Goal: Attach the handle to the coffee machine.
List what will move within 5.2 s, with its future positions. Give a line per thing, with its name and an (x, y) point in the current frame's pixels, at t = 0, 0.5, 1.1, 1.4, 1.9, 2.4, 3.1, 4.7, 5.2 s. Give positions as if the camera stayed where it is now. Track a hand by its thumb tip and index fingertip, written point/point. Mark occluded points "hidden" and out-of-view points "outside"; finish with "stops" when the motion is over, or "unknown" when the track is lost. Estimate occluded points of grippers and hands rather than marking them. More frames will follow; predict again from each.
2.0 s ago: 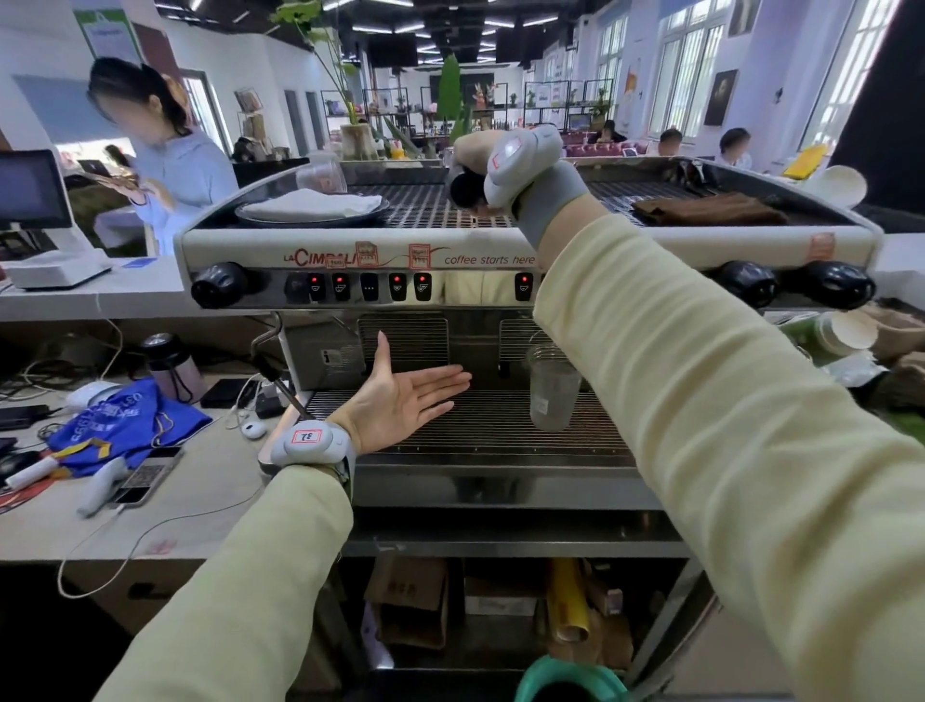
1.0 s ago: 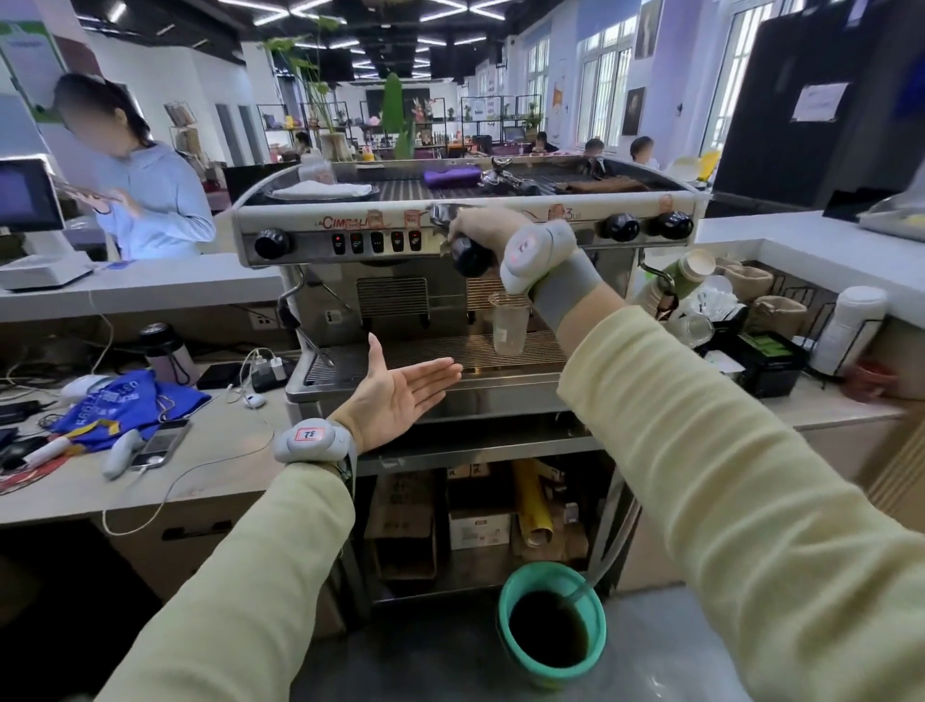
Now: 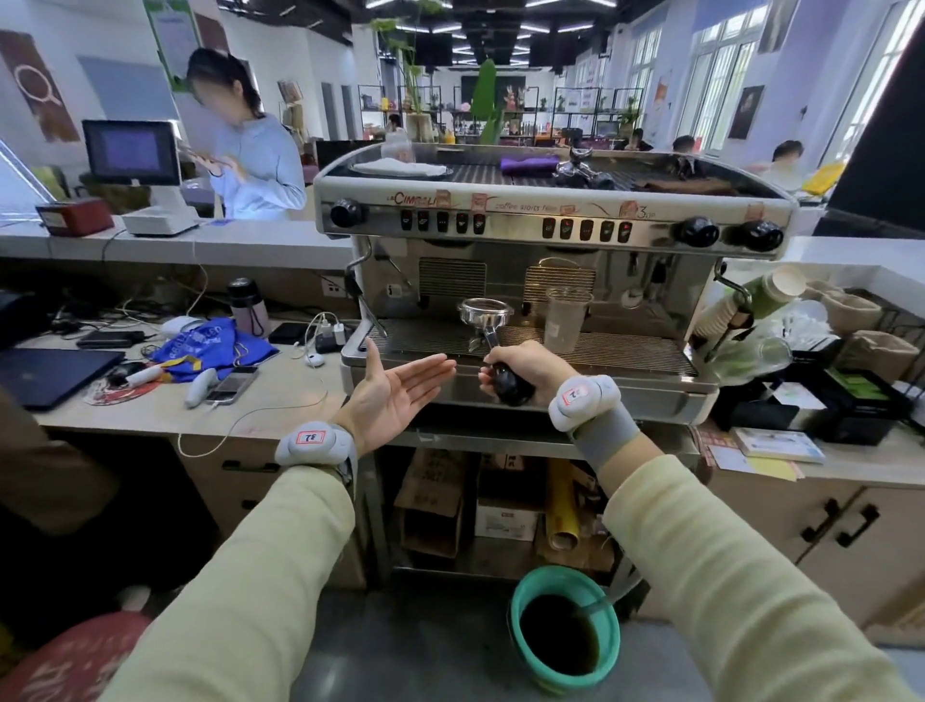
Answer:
black-handled steel portafilter: (496, 349) (444, 327) (446, 300) (442, 294) (434, 283) (436, 280) (430, 273) hidden hidden
left hand: (377, 338)/(450, 365) (343, 304)/(401, 334) (375, 264)/(418, 293) (381, 253)/(410, 279) (405, 264)/(408, 272) (415, 207)/(431, 173) (414, 206)/(425, 184) (418, 221)/(424, 187) (418, 218)/(423, 183)
right hand: (485, 362)/(484, 369) (436, 345)/(435, 342) (440, 313)/(441, 310) (443, 288)/(436, 296) (433, 279)/(424, 283) (434, 279)/(425, 285) (429, 270)/(421, 276) unknown

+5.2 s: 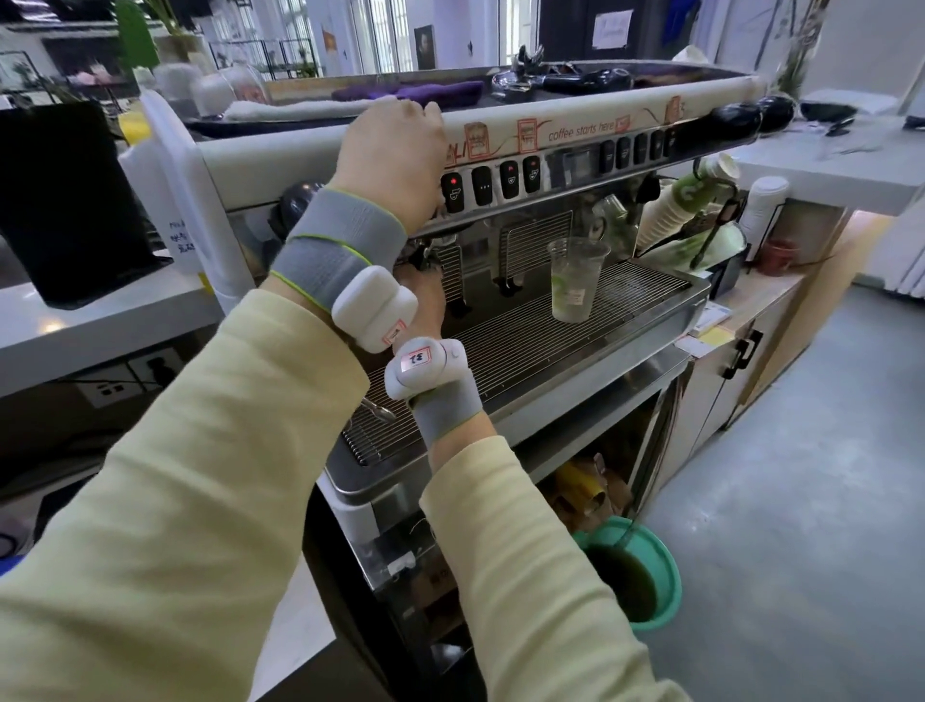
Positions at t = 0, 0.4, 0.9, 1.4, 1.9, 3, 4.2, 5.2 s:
black-handled steel portafilter: hidden hidden (431, 276) (457, 272) (450, 260) (464, 262) (462, 261) (477, 277)
left hand: (436, 191)/(419, 119) (433, 184)/(420, 110) (429, 189)/(420, 109) (431, 192)/(419, 109) (435, 193)/(421, 120) (439, 201)/(420, 127) (432, 196)/(424, 117) (508, 273)/(493, 237)

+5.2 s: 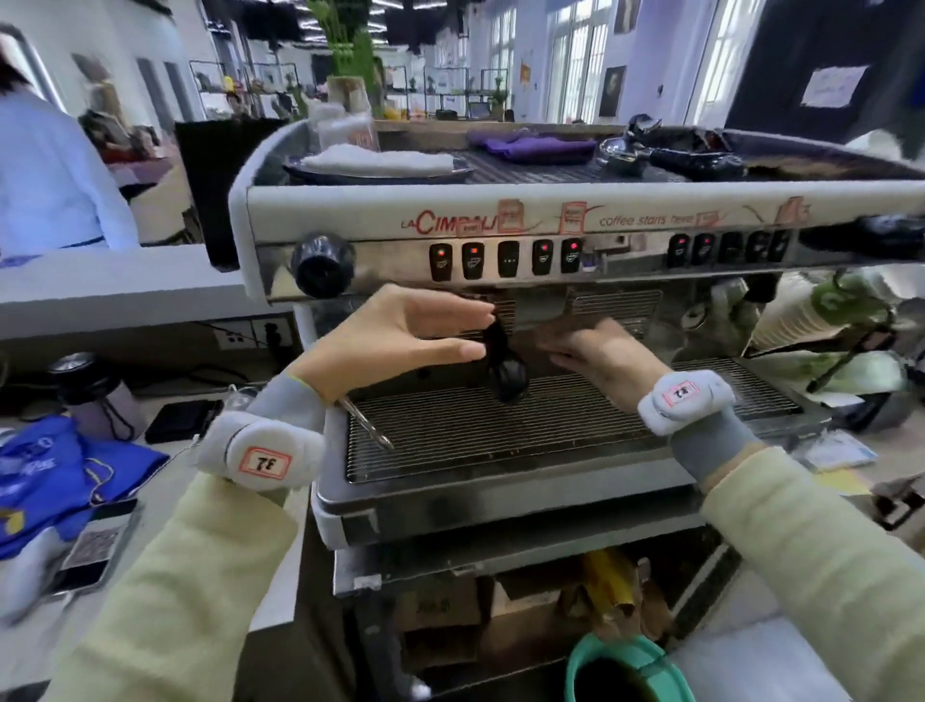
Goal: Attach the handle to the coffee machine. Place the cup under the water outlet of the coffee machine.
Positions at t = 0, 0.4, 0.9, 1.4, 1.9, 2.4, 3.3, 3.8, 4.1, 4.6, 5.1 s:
clear plastic cup: (641, 358) (641, 358) (641, 358) (641, 358) (650, 361) (630, 361) (489, 404) (482, 392) (483, 387) (483, 384) (491, 387)
left hand: (482, 355)/(494, 313) (490, 424)/(462, 388) (588, 449)/(536, 406) (681, 392)/(658, 363) (692, 363)/(675, 337) (659, 362)/(649, 332) (486, 405)/(464, 390) (450, 395)/(445, 374) (462, 391)/(452, 377) (474, 390)/(449, 368) (510, 416)/(486, 401)
right hand: (553, 343)/(540, 332) (571, 384)/(561, 373) (629, 393)/(617, 377) (716, 373)/(709, 365) (674, 367)/(660, 357) (647, 364)/(629, 347) (499, 402)/(489, 365) (493, 391)/(485, 360) (496, 391)/(489, 359) (504, 376)/(511, 339) (613, 314)/(604, 302)

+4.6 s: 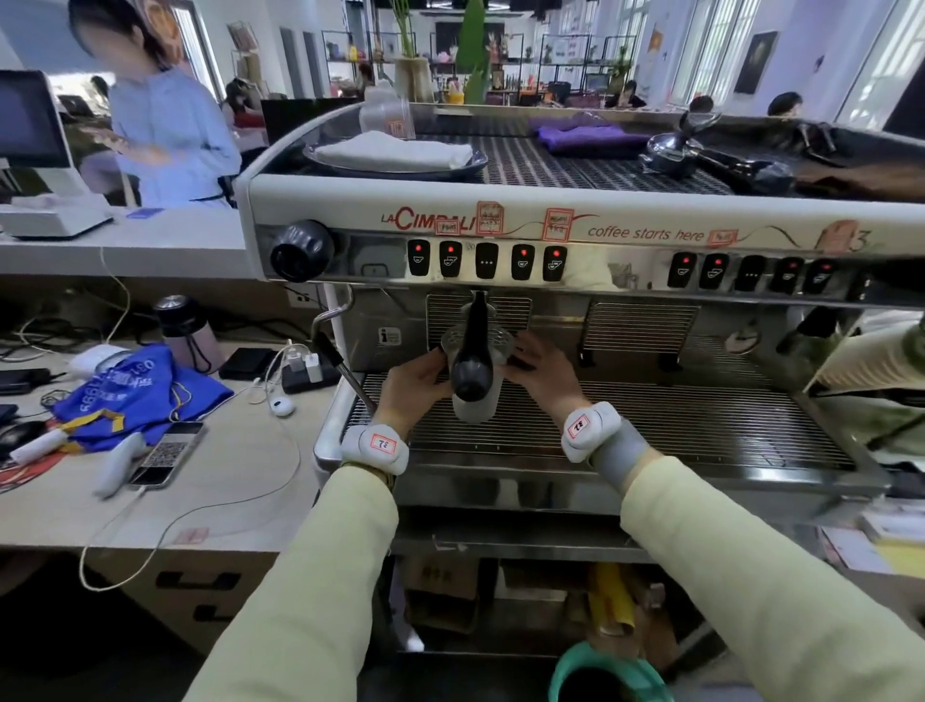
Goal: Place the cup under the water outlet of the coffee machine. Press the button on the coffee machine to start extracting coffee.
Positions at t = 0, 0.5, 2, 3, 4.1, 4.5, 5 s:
left hand: (461, 382)/(447, 357) (484, 414)/(470, 395) (463, 397)/(458, 360) (453, 411)/(429, 383) (455, 390)/(448, 366) (465, 387)/(456, 377) (459, 381)/(458, 363)
right hand: (494, 373)/(515, 338) (591, 331)/(586, 317) (441, 262)/(479, 193) (538, 371)/(550, 356) (512, 377)/(520, 359) (508, 375)/(508, 355) (508, 373)/(507, 355)

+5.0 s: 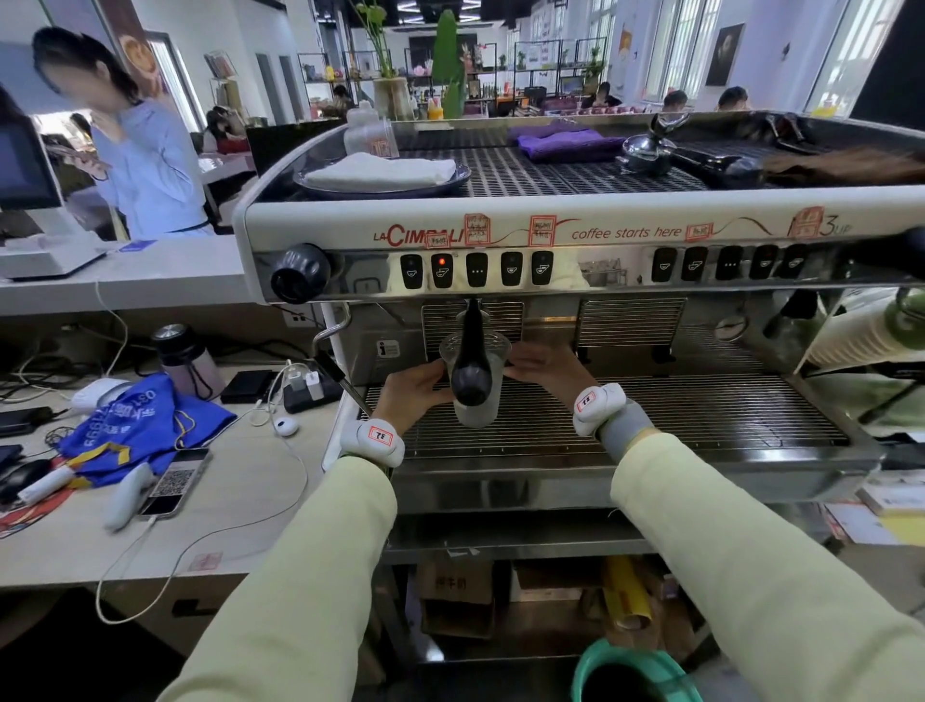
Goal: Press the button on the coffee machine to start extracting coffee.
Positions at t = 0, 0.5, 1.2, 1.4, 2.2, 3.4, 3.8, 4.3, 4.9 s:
right hand: (506, 376)/(504, 358) (506, 381)/(506, 360) (508, 378)/(504, 361) (510, 376)/(506, 358) (494, 376)/(492, 363) (485, 379)/(484, 363) (488, 375)/(484, 358) (485, 380)/(481, 362) (491, 375)/(485, 365)

